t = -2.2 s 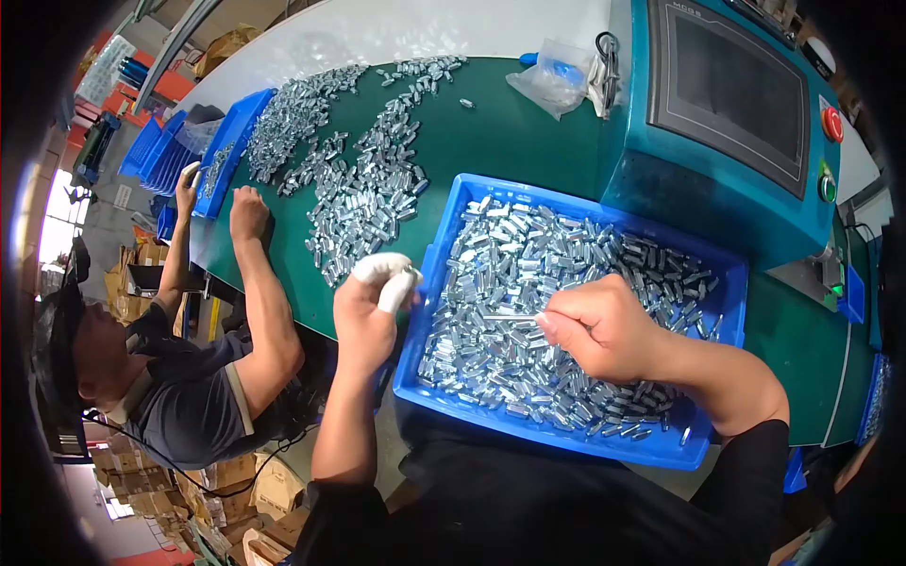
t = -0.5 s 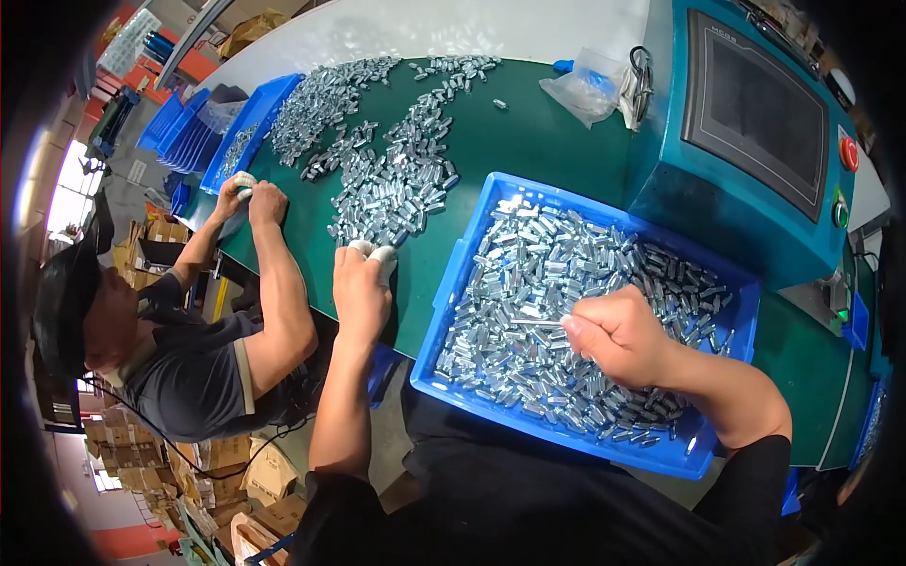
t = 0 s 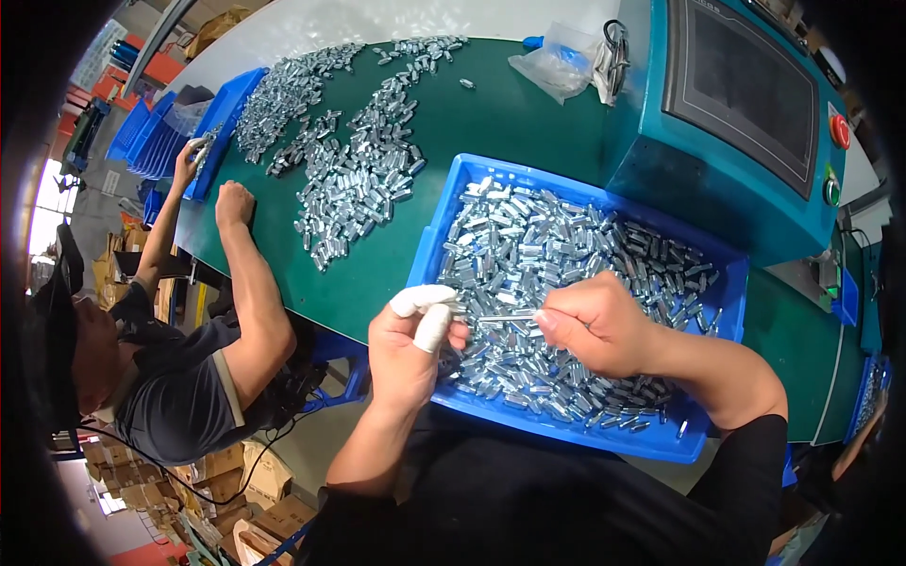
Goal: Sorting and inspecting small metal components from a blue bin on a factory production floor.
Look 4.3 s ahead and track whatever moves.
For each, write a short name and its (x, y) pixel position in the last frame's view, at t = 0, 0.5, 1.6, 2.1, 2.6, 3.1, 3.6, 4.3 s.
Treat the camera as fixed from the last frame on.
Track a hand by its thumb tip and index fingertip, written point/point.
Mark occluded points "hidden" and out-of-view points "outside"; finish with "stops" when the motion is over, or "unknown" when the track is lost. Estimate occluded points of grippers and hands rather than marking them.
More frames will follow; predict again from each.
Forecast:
thin metal rod tool: (511, 318) (513, 333) (550, 275) (524, 303) (521, 310) (512, 333) (515, 351) (532, 301)
small silver metal sleeve: (456, 307) (485, 331) hidden hidden hidden hidden hidden hidden
small silver metal sleeve: hidden hidden hidden (324, 269) (411, 305) (481, 334) (485, 353) (466, 331)
left hand: (440, 306)/(446, 289) (482, 331)/(480, 317) (504, 347)/(503, 311) (324, 270)/(318, 270) (405, 307)/(403, 289) (485, 340)/(482, 321) (498, 367)/(493, 350) (476, 335)/(461, 317)
right hand: (538, 317)/(569, 335) (528, 337)/(555, 340) (584, 284)/(594, 324) (551, 307)/(582, 328) (551, 309)/(569, 337) (533, 336)/(561, 342) (538, 357)/(555, 354) (563, 292)/(585, 336)

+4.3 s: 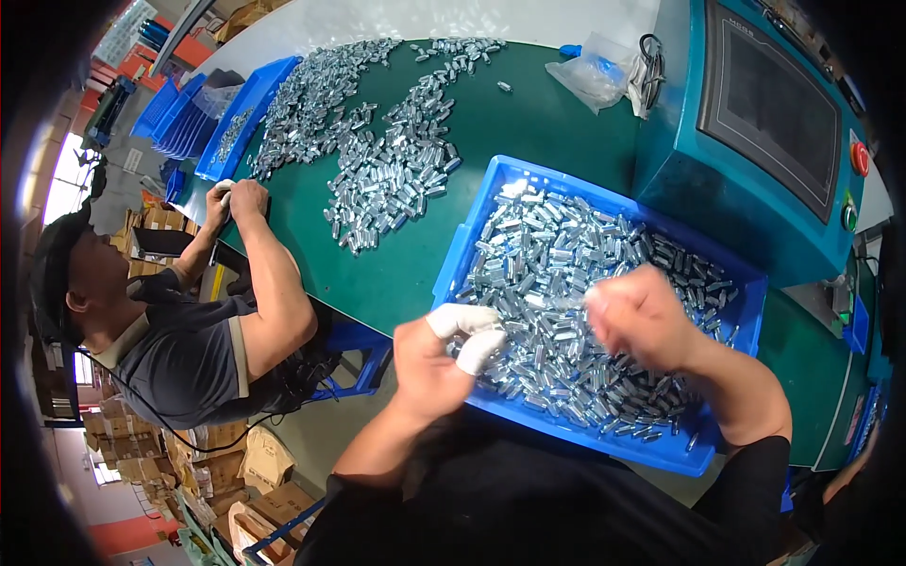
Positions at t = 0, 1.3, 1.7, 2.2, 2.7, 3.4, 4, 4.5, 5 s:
thin metal rod tool: (562, 301) (535, 321) (539, 312) (538, 332) (539, 347) (548, 306) (546, 309) (535, 332) (537, 365)
small silver metal sleeve: hidden (496, 320) (501, 312) (512, 331) (516, 350) hidden hidden hidden hidden
small silver metal sleeve: hidden hidden hidden hidden hidden (363, 232) (463, 302) (507, 331) (518, 368)
left hand: (503, 331)/(490, 312) (483, 315)/(495, 304) (490, 314)/(496, 302) (511, 333)/(512, 317) (537, 354)/(536, 338) (367, 239)/(354, 222) (448, 309)/(451, 288) (508, 339)/(509, 318) (530, 376)/(522, 363)
right hand: (593, 294)/(610, 340) (566, 323)/(588, 341) (573, 312)/(594, 334) (557, 337)/(578, 341) (551, 344)/(571, 369) (575, 310)/(607, 330) (576, 309)/(601, 332) (559, 336)/(580, 344) (546, 364)/(571, 388)

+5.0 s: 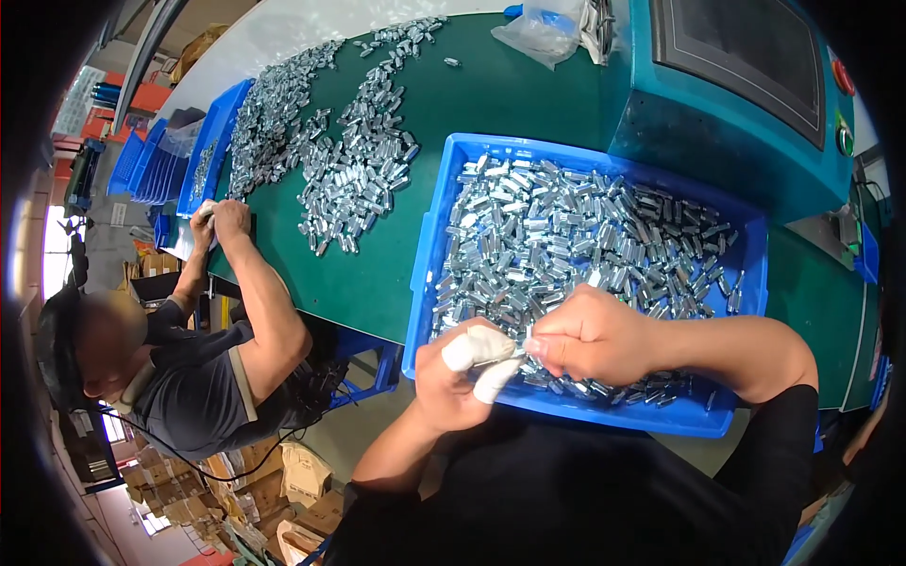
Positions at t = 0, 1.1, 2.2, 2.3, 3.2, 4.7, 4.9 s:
thin metal rod tool: (522, 351) (522, 286) (520, 331) (520, 331) (535, 230) (526, 262) (525, 271)
small silver metal sleeve: hidden (342, 268) (498, 334) (497, 332) hidden hidden hidden
small silver metal sleeve: hidden hidden hidden hidden hidden (345, 245) (368, 253)
left hand: (520, 361)/(508, 350) (348, 262)/(338, 256) (510, 342)/(502, 319) (511, 340)/(503, 320) (526, 344)/(541, 278) (350, 247)/(337, 232) (377, 260)/(368, 239)
right hand: (531, 348)/(564, 368) (557, 283)/(586, 303) (538, 327)/(561, 324) (535, 337)/(557, 332) (575, 232)/(591, 265) (560, 264)/(577, 294) (559, 271)/(576, 298)

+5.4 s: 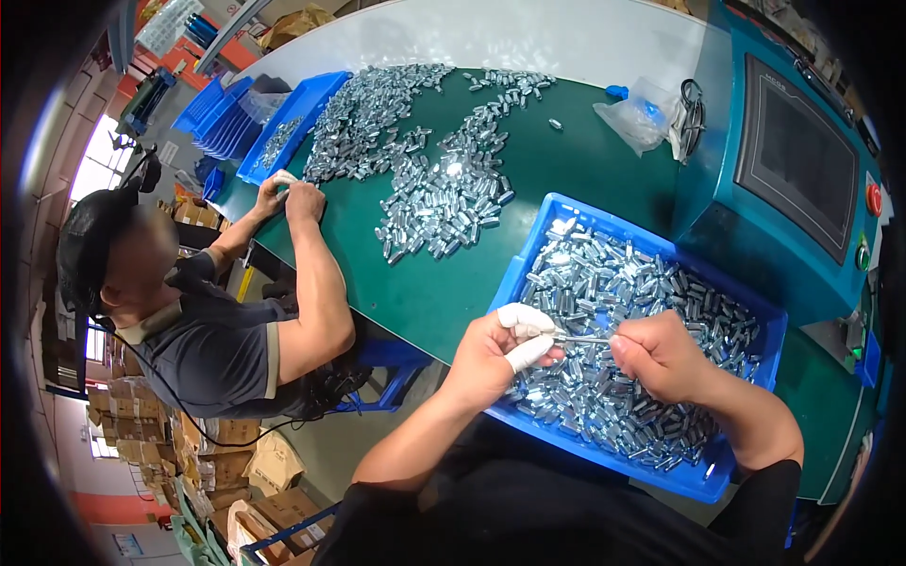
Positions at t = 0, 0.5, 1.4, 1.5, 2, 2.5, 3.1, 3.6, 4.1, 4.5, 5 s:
thin metal rod tool: (589, 338) (581, 371) (620, 327) (623, 320) (609, 313) (596, 330) (593, 326) (591, 340) (591, 333) stops
small silver metal sleeve: (556, 335) (559, 365) (566, 361) (574, 371) hidden hidden hidden hidden hidden hidden hidden
small silver metal sleeve: hidden hidden hidden hidden hidden hidden hidden hidden hidden (482, 236) (499, 298)
left hand: (547, 338)/(551, 324) (572, 375)/(573, 365) (573, 374)/(574, 358) (575, 381)/(578, 362) (491, 196)/(474, 155) (474, 243)/(487, 218) (541, 139)/(558, 124) (524, 212)/(530, 184) (485, 256)/(497, 214) (482, 244)/(481, 218) (497, 304)/(502, 287)
right hand: (614, 344)/(626, 365) (593, 376)/(613, 386) (639, 339)/(657, 364) (651, 325)/(664, 355) (640, 320)/(655, 351) (623, 336)/(648, 356) (620, 335)/(644, 352) (622, 350)/(634, 366) (621, 342)/(632, 359) stops

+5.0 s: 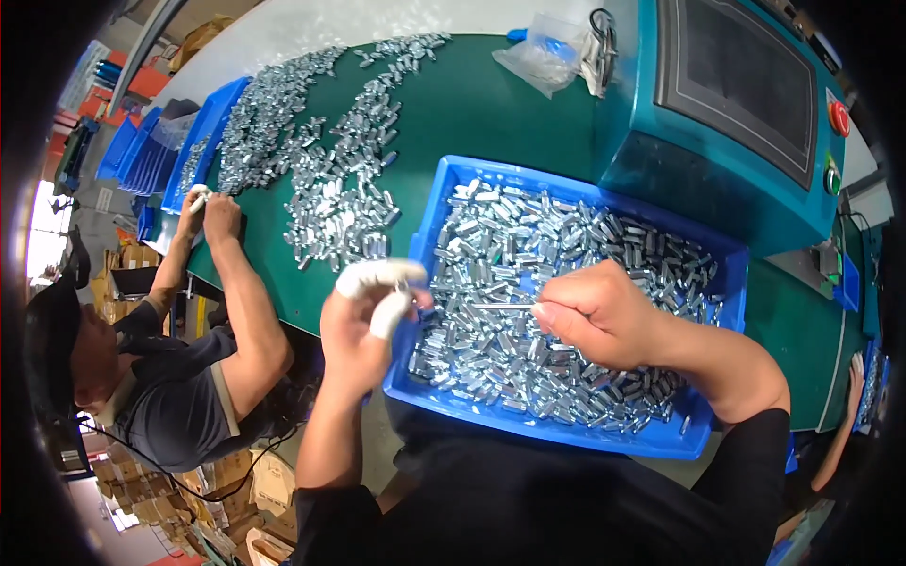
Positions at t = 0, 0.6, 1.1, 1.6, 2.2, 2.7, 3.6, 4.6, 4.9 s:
thin metal rod tool: (507, 306) (507, 328) (508, 355) (509, 355) (537, 281) (516, 298) (509, 311) (517, 347) (517, 341)
small silver metal sleeve: (403, 286) (477, 331) (483, 355) (490, 361) (478, 308) hidden hidden hidden hidden
small silver metal sleeve: hidden hidden hidden hidden hidden (339, 233) (466, 313) (493, 353) (497, 346)
left hand: (404, 293)/(403, 274) (476, 333)/(481, 320) (490, 360)/(482, 349) (512, 359)/(499, 352) (475, 317)/(467, 291) (341, 243)/(336, 222) (452, 313)/(463, 298) (511, 354)/(506, 347) (513, 349)/(511, 328)
right hand: (544, 308)/(563, 325) (538, 327)/(574, 335) (525, 358)/(556, 353) (513, 355)/(542, 381) (569, 287)/(582, 322) (545, 305)/(557, 328) (543, 306)/(574, 329) (522, 338)/(545, 371) (529, 335)/(554, 362)

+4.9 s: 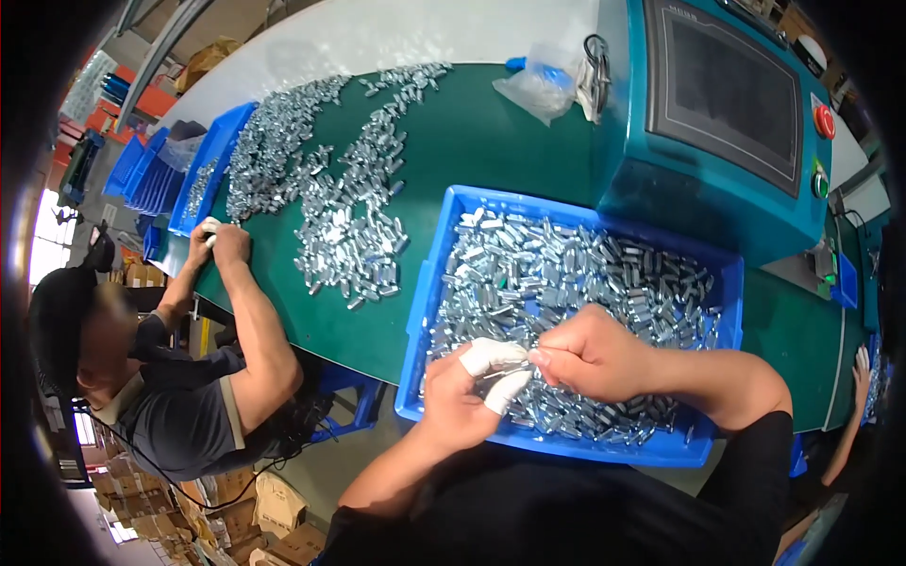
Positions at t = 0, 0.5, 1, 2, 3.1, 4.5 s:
thin metal rod tool: (524, 362) (535, 297) (527, 313) (516, 347) (521, 374) (521, 341)
small silver metal sleeve: hidden hidden (361, 309) (479, 354) (502, 380) hidden
left hand: (521, 370)/(518, 351) (515, 366)/(515, 320) (364, 315)/(354, 303) (474, 356)/(469, 342) (521, 377)/(513, 364) (406, 318)/(405, 306)
right hand: (536, 356)/(559, 380) (569, 287)/(584, 323) (559, 310)/(575, 337) (547, 345)/(577, 351) (530, 371)/(562, 394) (550, 343)/(581, 352)

